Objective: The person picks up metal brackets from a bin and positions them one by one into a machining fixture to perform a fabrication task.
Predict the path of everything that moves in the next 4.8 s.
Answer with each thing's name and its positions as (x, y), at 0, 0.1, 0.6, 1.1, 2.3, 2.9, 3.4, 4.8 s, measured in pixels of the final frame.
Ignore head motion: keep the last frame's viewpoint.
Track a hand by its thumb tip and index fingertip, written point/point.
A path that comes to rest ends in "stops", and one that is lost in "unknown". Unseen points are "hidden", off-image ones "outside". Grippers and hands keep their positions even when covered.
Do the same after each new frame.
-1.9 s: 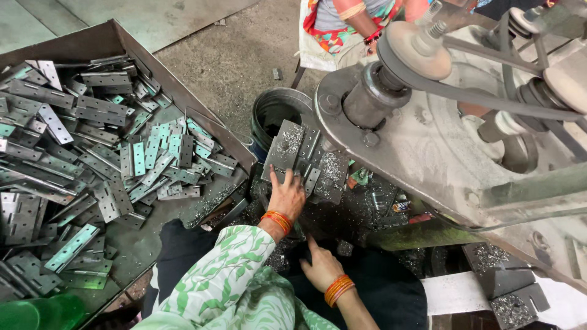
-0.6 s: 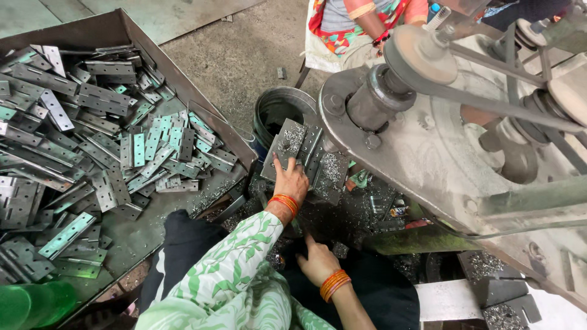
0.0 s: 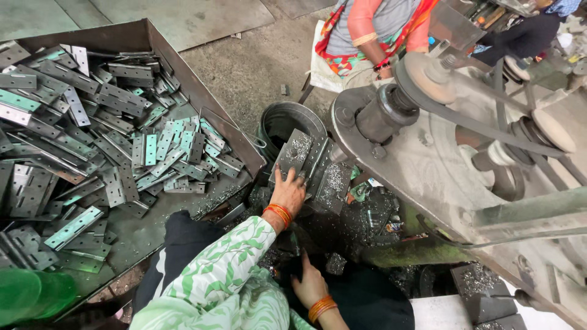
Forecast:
steel hinge bracket with holes: (311, 176) (310, 178) (313, 172) (311, 168) (312, 168) (313, 164) (311, 166) (311, 179)
bent metal lever handle: (296, 245) (302, 240) (295, 246) (293, 247) (296, 237) (295, 235) (287, 250) (300, 232)
left hand: (301, 193)/(302, 185) (300, 194)/(301, 187) (299, 192)/(302, 184) (300, 186)/(302, 181) (302, 184)/(302, 178) (302, 182)/(302, 173) (303, 182)/(302, 174) (300, 201)/(297, 197)
right hand: (293, 277)/(306, 247) (296, 273)/(309, 245) (288, 281)/(303, 253) (289, 280)/(302, 250) (296, 268)/(306, 242) (294, 263)/(305, 241) (279, 281)/(295, 252) (298, 260)/(308, 236)

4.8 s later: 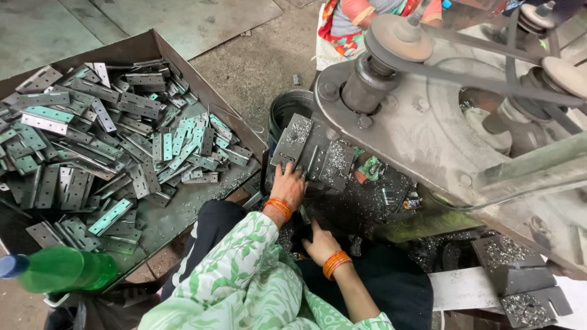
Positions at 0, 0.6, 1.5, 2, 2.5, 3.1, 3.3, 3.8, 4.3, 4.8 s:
steel hinge bracket with holes: (311, 163) (312, 179) (308, 169) (306, 158) (311, 153) (312, 148) (315, 147) (313, 143) (258, 152) hidden
bent metal lever handle: (305, 215) (306, 215) (300, 224) (296, 229) (300, 226) (300, 229) (302, 231) (296, 231) (305, 218) (304, 218)
left hand: (302, 186)/(300, 182) (300, 190)/(302, 179) (303, 188)/(302, 179) (300, 178)/(299, 170) (303, 170)/(305, 163) (305, 163)/(305, 159) (304, 164)/(303, 161) (304, 162)/(305, 157) (261, 163)/(259, 153) (159, 191)/(158, 188)
right hand: (304, 241)/(314, 219) (314, 217)/(324, 202) (310, 203)/(312, 182) (291, 255)/(305, 227) (298, 259)/(310, 229) (300, 261)/(310, 232) (293, 266)/(307, 237) (293, 264)/(304, 233) (307, 245)/(315, 221) (306, 245)/(314, 219)

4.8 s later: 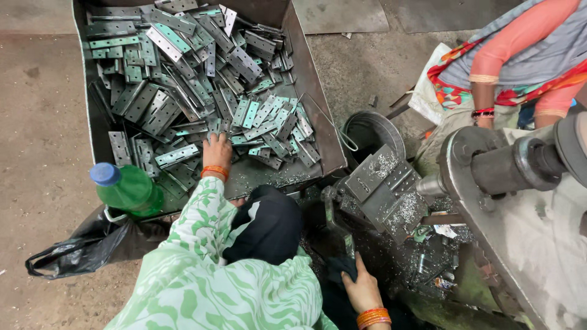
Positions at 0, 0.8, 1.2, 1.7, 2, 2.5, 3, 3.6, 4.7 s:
steel hinge bracket with holes: (218, 139) (320, 172) (379, 205) (386, 193) (391, 187) (391, 186) (393, 184) (397, 182) (380, 206)
left hand: (226, 148)/(226, 145) (313, 166)/(312, 153) (363, 223)/(367, 205) (370, 210)/(370, 204) (370, 209)/(372, 201) (371, 205)/(371, 200) (374, 201)/(374, 196) (376, 199)/(379, 191) (357, 224)/(360, 215)
right hand: (343, 273)/(359, 251) (339, 271)/(357, 249) (342, 272)/(360, 251) (339, 273)/(359, 250) (324, 279)/(348, 257) (335, 273)/(353, 251) (331, 279)/(351, 259) (330, 279)/(352, 257) (339, 273)/(357, 252)

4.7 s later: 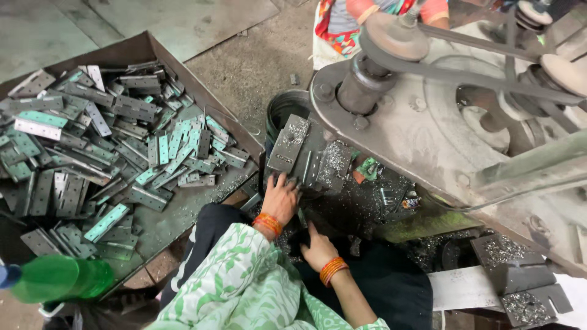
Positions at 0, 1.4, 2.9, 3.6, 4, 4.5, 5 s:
steel hinge bracket with holes: (307, 171) (308, 171) (307, 150) (304, 149) (303, 153) (243, 171) hidden
bent metal lever handle: (304, 218) hidden (299, 223) (298, 214) (297, 231) (302, 222) (299, 220)
left hand: (295, 196)/(296, 187) (296, 176)/(292, 158) (300, 165)/(298, 158) (299, 161)/(298, 152) (301, 159)/(301, 151) (237, 169)/(236, 157) (158, 199)/(144, 185)
right hand: (302, 245)/(312, 219) (317, 190)/(314, 175) (292, 258)/(307, 228) (293, 247)/(307, 220) (292, 259)/(305, 233) (301, 252)/(311, 226) (299, 250)/(309, 224)

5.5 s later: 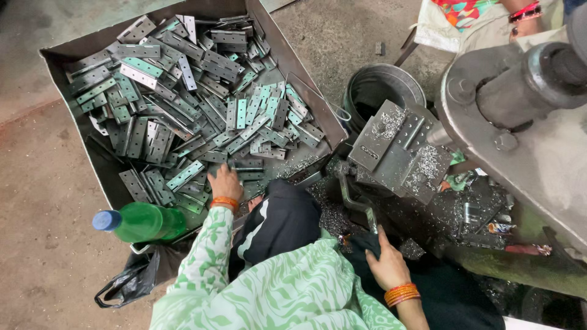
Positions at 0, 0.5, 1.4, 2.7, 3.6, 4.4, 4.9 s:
steel hinge bracket with holes: (244, 169) (265, 181) (401, 162) (414, 177) (418, 162) (418, 154) (420, 150)
bent metal lever handle: (371, 220) (376, 225) (380, 221) (380, 224) (375, 226) (371, 233) (378, 228)
left hand: (236, 180)/(232, 169) (256, 188)/(254, 172) (373, 156)/(372, 137) (378, 183)/(381, 171) (383, 168)/(386, 159) (386, 157)/(390, 148) (393, 153)/(391, 145)
right hand: (367, 252)/(382, 224) (367, 254)/(384, 227) (365, 250)/(383, 223) (366, 252)/(384, 225) (361, 255)/(377, 229) (357, 259)/(377, 236) (361, 257)/(380, 231)

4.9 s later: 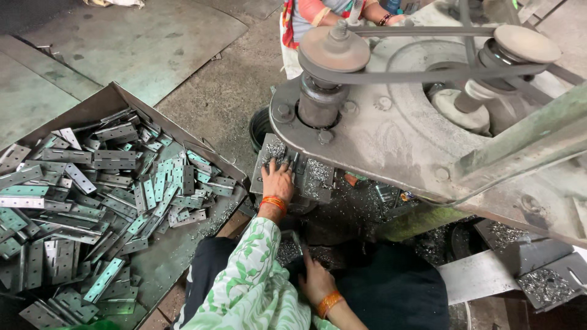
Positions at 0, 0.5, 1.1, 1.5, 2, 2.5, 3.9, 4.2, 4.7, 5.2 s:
steel hinge bracket with holes: (294, 165) (295, 165) (296, 164) (291, 175) (288, 189) (306, 198) (294, 173) (295, 166) stops
left hand: (292, 175)/(289, 169) (289, 179)/(289, 171) (292, 171)/(291, 161) (287, 198)/(284, 189) (279, 213)/(281, 201) (280, 199)/(280, 191) (287, 190)/(287, 181) (287, 187)/(289, 175) (288, 179)/(290, 171) (288, 181)/(287, 175)
right hand: (300, 275)/(306, 245) (299, 267)/(305, 236) (298, 282)/(306, 248) (299, 267)/(306, 236) (295, 266)/(304, 239) (319, 206)/(323, 193) (299, 271)/(306, 239) (298, 280)/(306, 249) (299, 283)/(305, 249) (300, 272)/(306, 241)

